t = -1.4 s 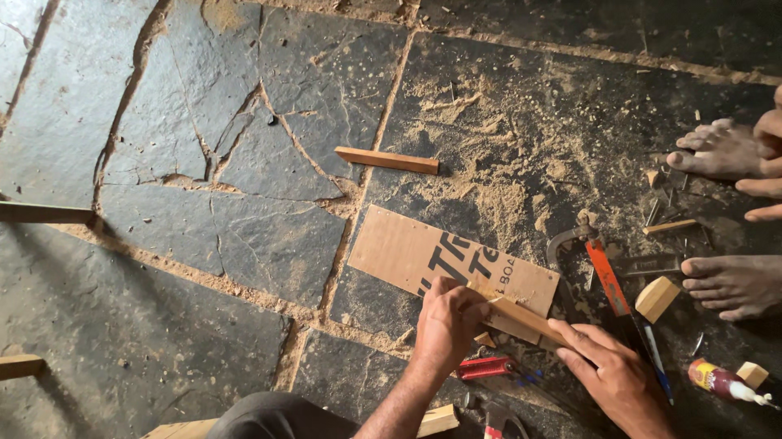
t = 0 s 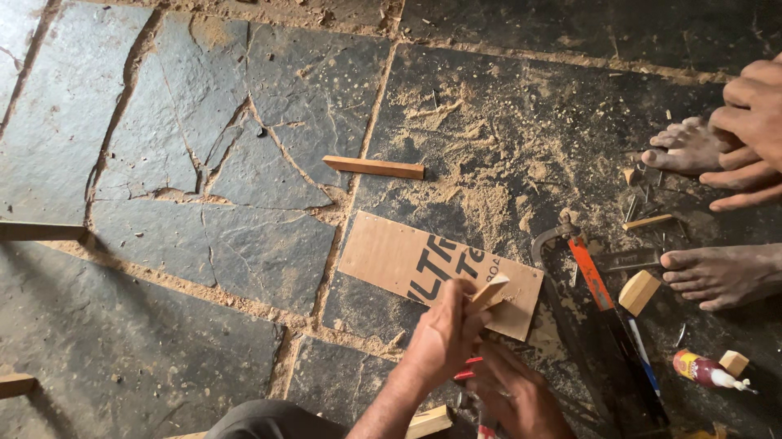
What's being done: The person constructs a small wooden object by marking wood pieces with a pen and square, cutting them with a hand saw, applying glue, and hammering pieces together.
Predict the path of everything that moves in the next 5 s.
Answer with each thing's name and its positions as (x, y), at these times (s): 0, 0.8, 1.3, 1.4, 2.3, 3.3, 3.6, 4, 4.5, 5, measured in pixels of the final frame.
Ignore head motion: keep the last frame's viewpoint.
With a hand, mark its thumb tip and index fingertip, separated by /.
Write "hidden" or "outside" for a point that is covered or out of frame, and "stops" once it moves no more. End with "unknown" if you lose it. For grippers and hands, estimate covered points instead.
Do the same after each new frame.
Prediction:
wooden strip with mitred ends: (481, 300) (404, 278) (406, 273) (404, 273) (413, 280) (416, 278) (413, 277) (413, 278) (413, 281) (410, 284)
left hand: (483, 317)/(474, 299) (453, 293)/(469, 277) (453, 300)/(462, 286) (452, 298)/(462, 285) (452, 295)/(465, 283) (455, 296)/(463, 284) (455, 297)/(462, 288) (456, 299)/(461, 291) (446, 297)/(452, 286) (444, 301)/(452, 288)
right hand: (477, 380)/(477, 338) (498, 349)/(497, 334) (511, 329)/(512, 307) (508, 325)/(510, 304) (491, 331)/(487, 316) (469, 371)/(472, 343) (484, 345)/(484, 325) (476, 320)/(483, 302) (487, 322)/(484, 305) (479, 327)/(480, 310)

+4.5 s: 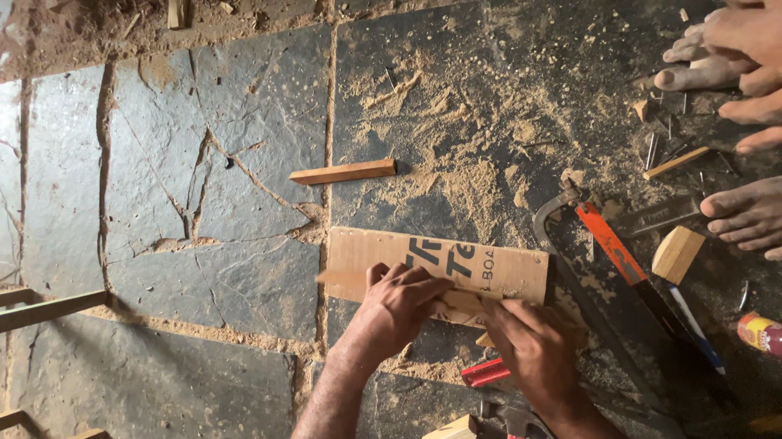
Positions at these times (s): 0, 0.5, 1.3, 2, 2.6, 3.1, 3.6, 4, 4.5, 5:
wooden strip with mitred ends: (403, 289) (402, 291) (394, 290) (395, 290) (397, 293) (396, 292) (402, 294) (376, 327) (322, 347) (322, 347)
printed plywood board with guide blocks: (436, 277) (436, 277) (436, 277) (436, 277) (436, 277) (436, 277) (436, 277) (436, 277) (411, 270) (411, 243)
hacksaw with orange blade: (617, 295) (617, 295) (617, 295) (617, 295) (617, 295) (617, 295) (617, 295) (617, 295) (641, 228) (653, 219)
left hand: (441, 301)/(448, 285) (440, 305)/(449, 288) (442, 303)/(448, 289) (440, 304)/(447, 289) (440, 303)/(448, 289) (439, 304)/(444, 289) (443, 304)/(449, 287) (428, 339)/(421, 337) (451, 293)/(442, 262) (437, 253)/(434, 233)
right hand: (499, 317)/(491, 299) (494, 323)/(492, 304) (508, 307)/(498, 293) (514, 307)/(510, 290) (514, 307)/(510, 289) (512, 309)/(509, 290) (516, 307)/(513, 289) (554, 281)/(550, 264) (670, 324)/(692, 314) (711, 317)/(719, 301)

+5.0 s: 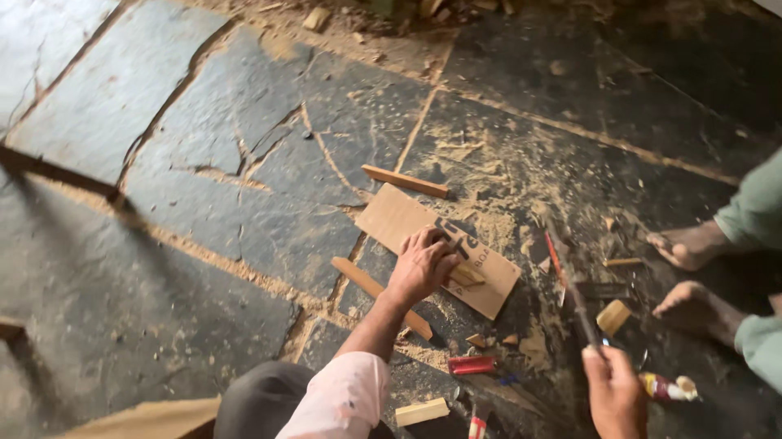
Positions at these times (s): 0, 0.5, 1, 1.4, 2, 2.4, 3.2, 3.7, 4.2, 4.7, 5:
printed plywood board with guide blocks: (436, 251) (440, 245) (443, 244) (444, 244) (444, 245) (443, 240) stops
hacksaw with orange blade: (572, 290) (497, 266) (491, 272) (489, 261) (483, 251) (489, 271) (472, 214) (472, 209) (472, 212) (476, 211) (501, 285)
left hand: (456, 263)/(453, 251) (471, 259)/(454, 252) (472, 259)/(455, 253) (473, 258)/(457, 253) (449, 220)/(439, 202) (449, 216)/(441, 203) stops
right hand: (588, 354)/(590, 349) (529, 351)/(521, 334) (525, 353)/(516, 337) (520, 342)/(512, 327) (514, 318)/(501, 326) (518, 343)/(504, 337) (506, 288)/(491, 290) (504, 280)/(489, 283) (505, 286)/(491, 286) (509, 291)/(495, 290) (533, 355)/(518, 350)

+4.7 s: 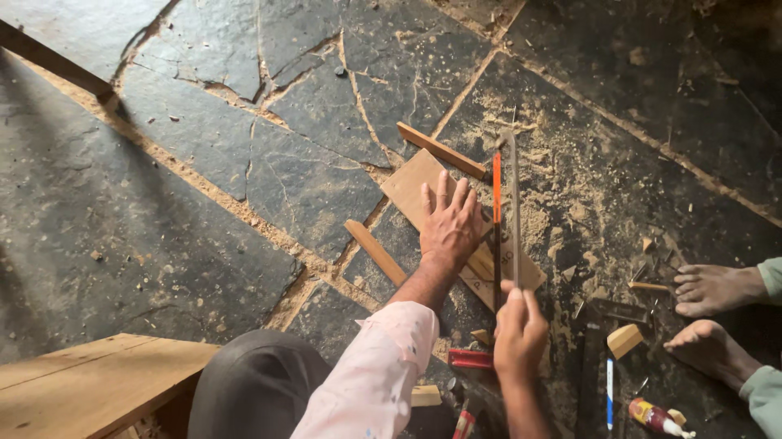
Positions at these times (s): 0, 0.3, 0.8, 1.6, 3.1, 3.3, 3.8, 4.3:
hacksaw with orange blade: (507, 212) (509, 297) (508, 296) (506, 206) (505, 206) (505, 270) (505, 257) (502, 248)
right hand: (515, 306)/(499, 300) (521, 377)/(506, 367) (510, 376)/(517, 370) (514, 291)/(497, 288) (511, 296)/(495, 291) (506, 350)/(503, 340) (505, 330)/(500, 325) (508, 326)/(501, 320)

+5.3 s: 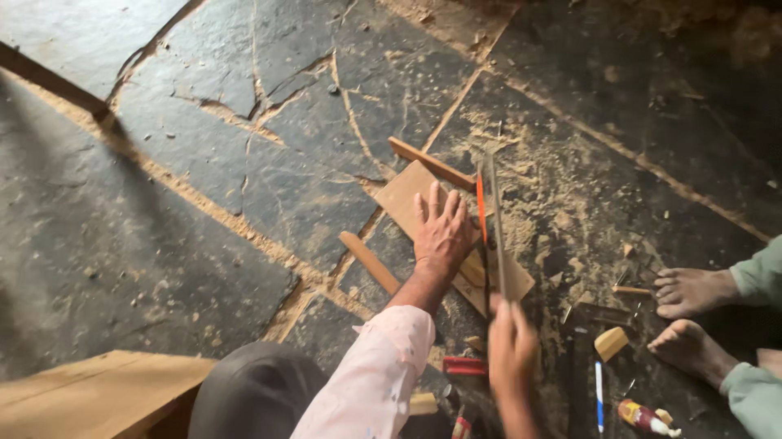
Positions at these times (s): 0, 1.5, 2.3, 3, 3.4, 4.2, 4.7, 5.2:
wooden strip with mitred ends: (379, 273) (379, 295) (380, 294) hidden hidden hidden hidden hidden
printed plywood board with guide blocks: (455, 241) (449, 259) (441, 262) (454, 271) (452, 271) (455, 274) stops
hacksaw with orange blade: (492, 229) (550, 330) (557, 330) (556, 326) (544, 321) (539, 294) (538, 281) (536, 279)
left hand: (474, 225)/(465, 198) (414, 323)/(426, 311) (455, 302)/(471, 289) (476, 299)/(486, 273) (489, 303)/(498, 279) (498, 299)/(501, 265) stops
right hand: (505, 315)/(495, 308) (525, 385)/(536, 377) (544, 390)/(552, 383) (544, 392)/(549, 386) (529, 388)/(542, 376) (520, 370)/(531, 347) (516, 356)/(524, 332) (516, 354)/(524, 329)

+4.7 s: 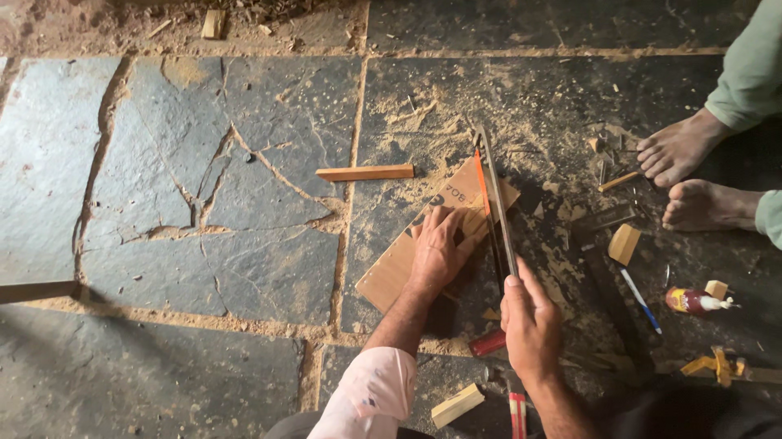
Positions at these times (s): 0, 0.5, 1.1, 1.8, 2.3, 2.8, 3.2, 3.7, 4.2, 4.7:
hacksaw with orange blade: (495, 205) (492, 204) (489, 194) (494, 194) (490, 184) (486, 180) (486, 183) (491, 190) (563, 224) (536, 235)
left hand: (477, 239)/(464, 209) (477, 239)/(463, 210) (477, 239)/(465, 210) (474, 243)/(464, 209) (471, 245)/(465, 207) (471, 245)/(465, 210) (474, 242)/(464, 210) (473, 243)/(464, 211) (468, 261)/(480, 244) (452, 271)/(454, 249)
right hand: (510, 281)/(509, 255) (510, 279)/(509, 253) (510, 271)/(508, 246) (513, 271)/(512, 245) (507, 255)/(505, 228) (502, 255)/(502, 230) (503, 258)/(503, 232) (502, 266)/(504, 241) (598, 303)/(600, 276) (568, 311)/(570, 282)

